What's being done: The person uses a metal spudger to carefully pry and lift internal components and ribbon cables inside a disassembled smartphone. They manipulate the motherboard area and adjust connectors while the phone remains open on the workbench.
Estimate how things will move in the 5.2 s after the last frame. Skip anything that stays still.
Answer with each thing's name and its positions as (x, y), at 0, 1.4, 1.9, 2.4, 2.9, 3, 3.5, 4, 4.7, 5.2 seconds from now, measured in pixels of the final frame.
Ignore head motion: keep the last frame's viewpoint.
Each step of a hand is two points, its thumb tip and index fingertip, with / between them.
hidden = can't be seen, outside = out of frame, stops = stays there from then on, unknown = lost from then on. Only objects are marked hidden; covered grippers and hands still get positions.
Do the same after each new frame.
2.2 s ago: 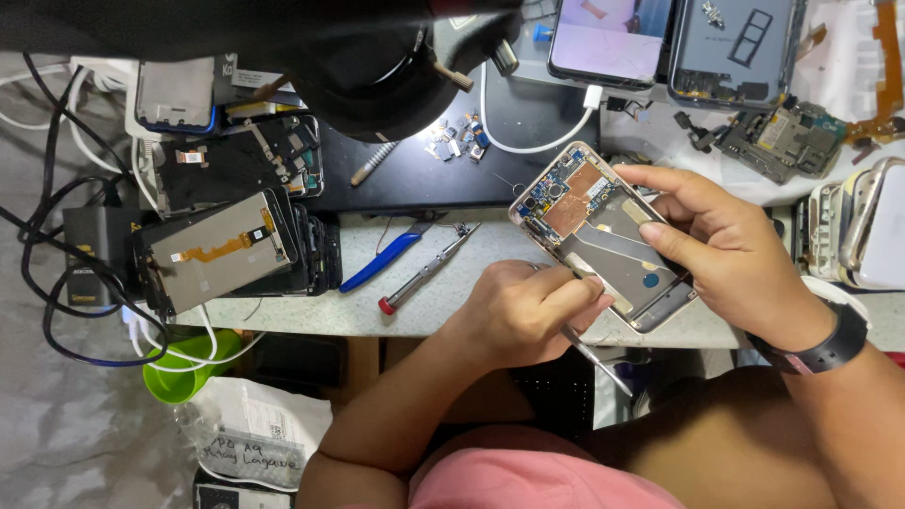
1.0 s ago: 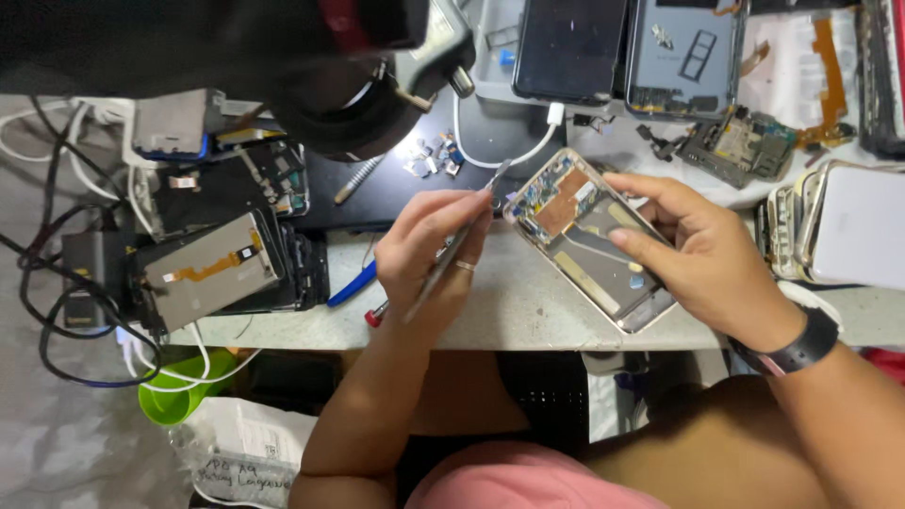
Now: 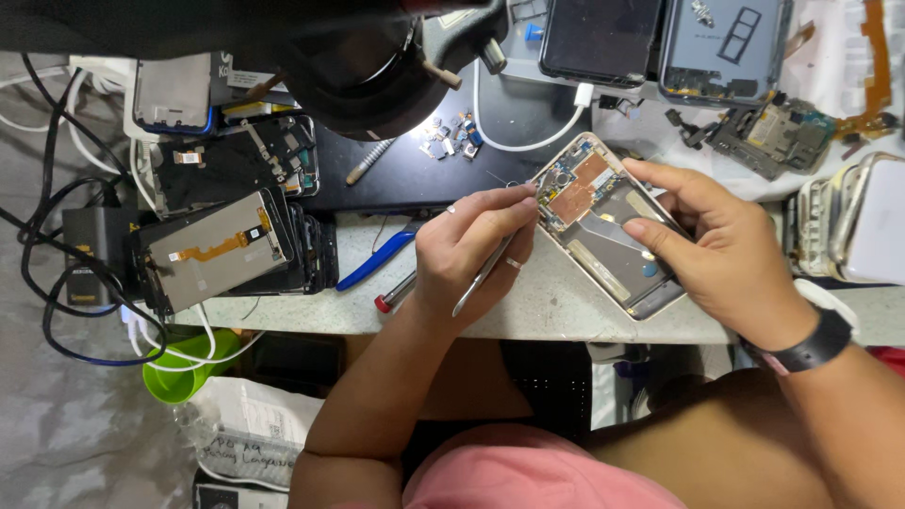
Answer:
metal spudger: (498, 254) (499, 249) (499, 247) (491, 246) (492, 258) (494, 261) (495, 257) (502, 262) (509, 269) (508, 223)

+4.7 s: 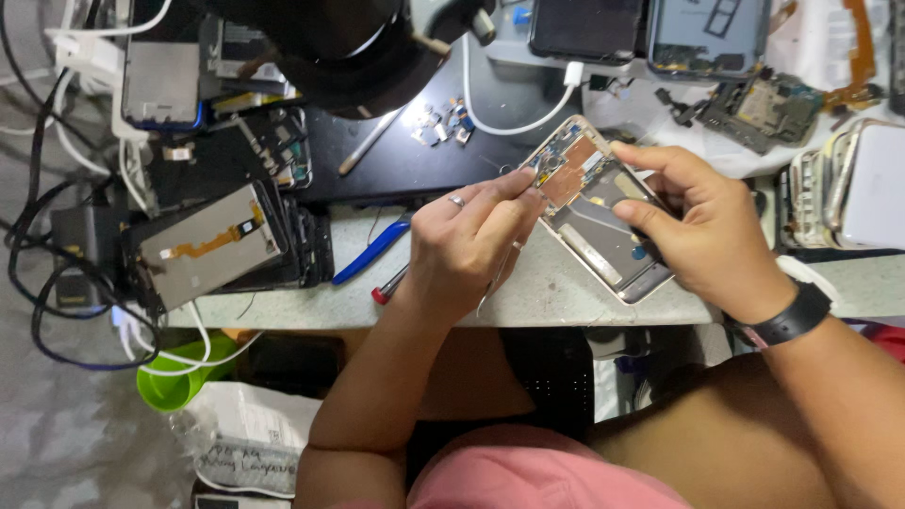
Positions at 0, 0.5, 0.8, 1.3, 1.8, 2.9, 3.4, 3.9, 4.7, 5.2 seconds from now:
metal spudger: (508, 252) (505, 204) (504, 227) (516, 233) (526, 237) (449, 194) (510, 183) (518, 161) (487, 207) (529, 173)
left hand: (538, 199)/(527, 196) (540, 194)/(528, 185) (549, 179)/(531, 197) (551, 190)/(529, 206) (554, 192)/(540, 199) (501, 181)/(505, 158) (531, 187)/(530, 174) (532, 153)/(540, 149) (504, 212)/(514, 198) (528, 173)/(542, 161)

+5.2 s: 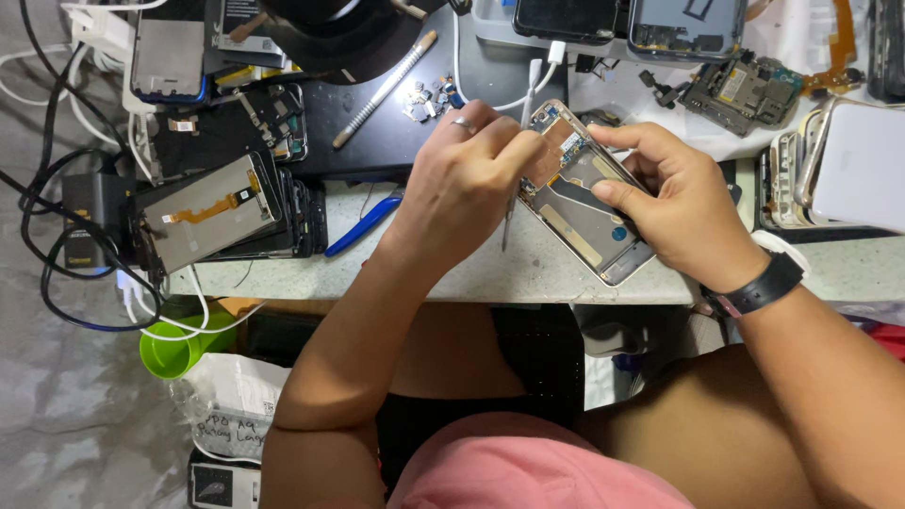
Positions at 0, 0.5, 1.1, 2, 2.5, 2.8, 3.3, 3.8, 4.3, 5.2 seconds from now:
metal spudger: (519, 153) (515, 160) (455, 210) (491, 148) (519, 228) (493, 219) (517, 228) (520, 237) (498, 264) (517, 267)
left hand: (518, 153)/(531, 141) (519, 130)/(531, 128) (488, 197)/(488, 160) (510, 148)/(514, 129) (531, 202)/(528, 195) (499, 179)/(525, 168) (530, 198)/(526, 199) (534, 202)/(530, 207) (515, 249)/(517, 235) (534, 243)/(515, 260)

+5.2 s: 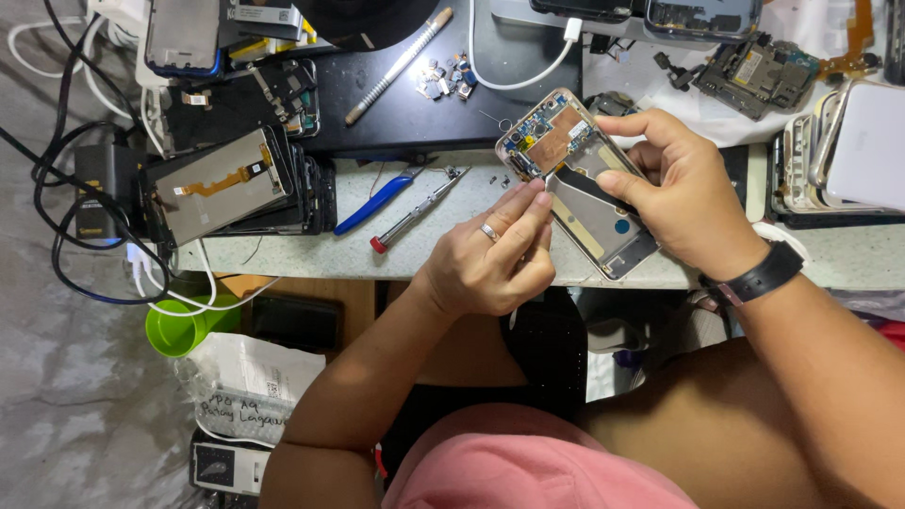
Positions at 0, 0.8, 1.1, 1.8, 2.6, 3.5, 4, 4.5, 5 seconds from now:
open gold-framed smartphone: (585, 184) (584, 184) (593, 182) (606, 184) (604, 181) (597, 180) (589, 174) (590, 177) (602, 186)
metal spudger: (529, 250) (529, 252) (523, 250) (508, 238) (491, 225) (509, 197) (530, 194) stops
red-capped precision screwdriver: (420, 209) (420, 209) (420, 209) (420, 209) (420, 209) (420, 209) (407, 208) (411, 233) (515, 109)
left hand: (547, 226)/(528, 243) (547, 234)/(537, 233) (544, 239)/(534, 240) (545, 239)/(530, 246) (527, 219)/(520, 218) (509, 242)/(515, 226) (402, 207)/(395, 201) (413, 242)/(413, 228) (529, 117)/(523, 94)
right hand: (600, 182)/(598, 129) (599, 185)/(600, 127) (610, 182)/(612, 127) (625, 186)/(623, 131) (622, 187)/(622, 131) (613, 184)/(611, 130) (606, 179)/(605, 124) (606, 180)/(606, 126) (616, 187)/(612, 130)

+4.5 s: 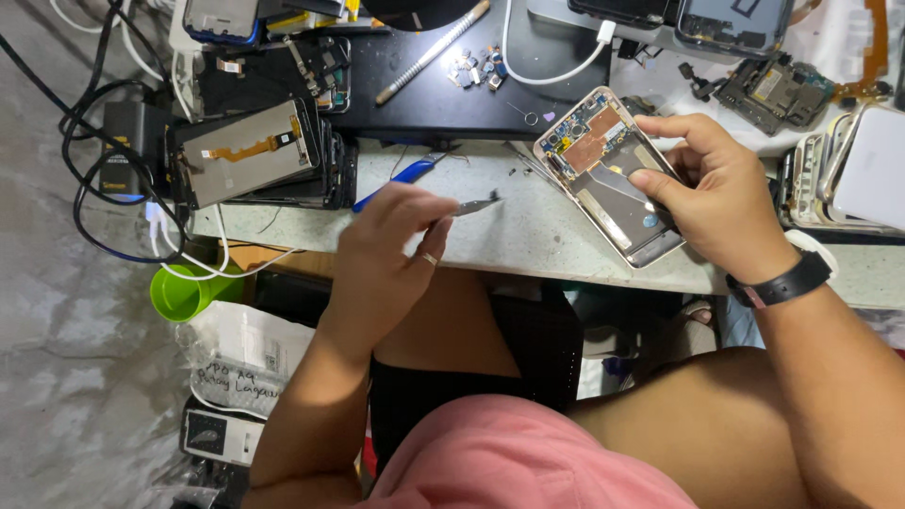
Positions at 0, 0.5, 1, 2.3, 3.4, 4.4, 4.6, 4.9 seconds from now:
red-capped precision screwdriver: (441, 215) (563, 97) (593, 86) (512, 118) (498, 144) (533, 135) stops
left hand: (444, 223)/(448, 207) (577, 104)/(580, 78) (598, 97)/(606, 68) (538, 129)/(486, 94) (538, 139)/(521, 120) (555, 141)/(523, 135) (552, 139)/(523, 135) (545, 140)/(514, 137)

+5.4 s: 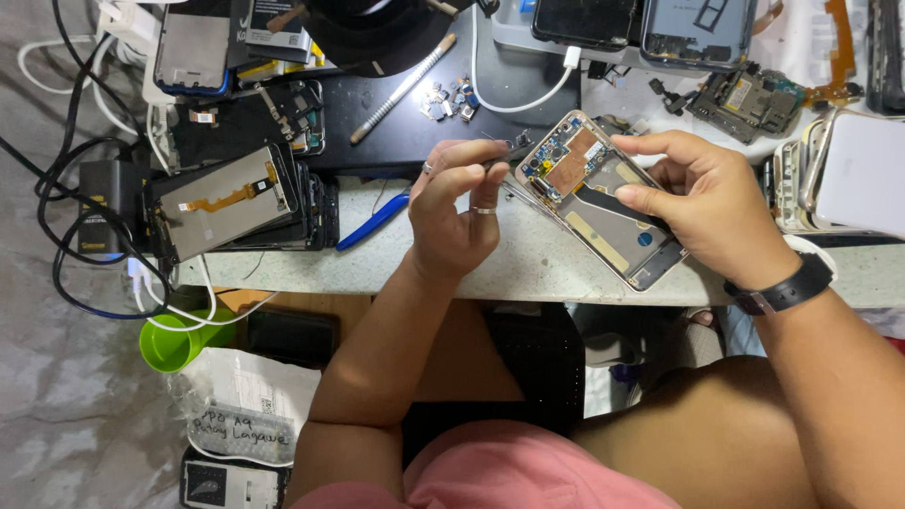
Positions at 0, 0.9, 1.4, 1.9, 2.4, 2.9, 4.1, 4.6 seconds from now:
open gold-framed smartphone: (605, 199) (609, 195) (598, 193) (586, 195) (595, 190) (602, 192) (608, 194) (611, 196)
red-capped precision screwdriver: (495, 161) (499, 172) (467, 158) (475, 153) (466, 161) (478, 155) (476, 137) (478, 134)
left hand: (507, 164)/(479, 171) (507, 177)/(508, 189) (498, 158)/(460, 137) (495, 158)/(457, 134) (486, 157)/(455, 136) (498, 151)/(471, 136) (486, 133)/(446, 108) (491, 134)/(451, 108)
right hand: (622, 198)/(615, 143) (623, 194)/(614, 141) (613, 192)/(609, 138) (601, 194)/(601, 127) (607, 178)/(578, 133) (616, 180)/(610, 160) (531, 229)/(580, 149) (530, 229)/(581, 150)

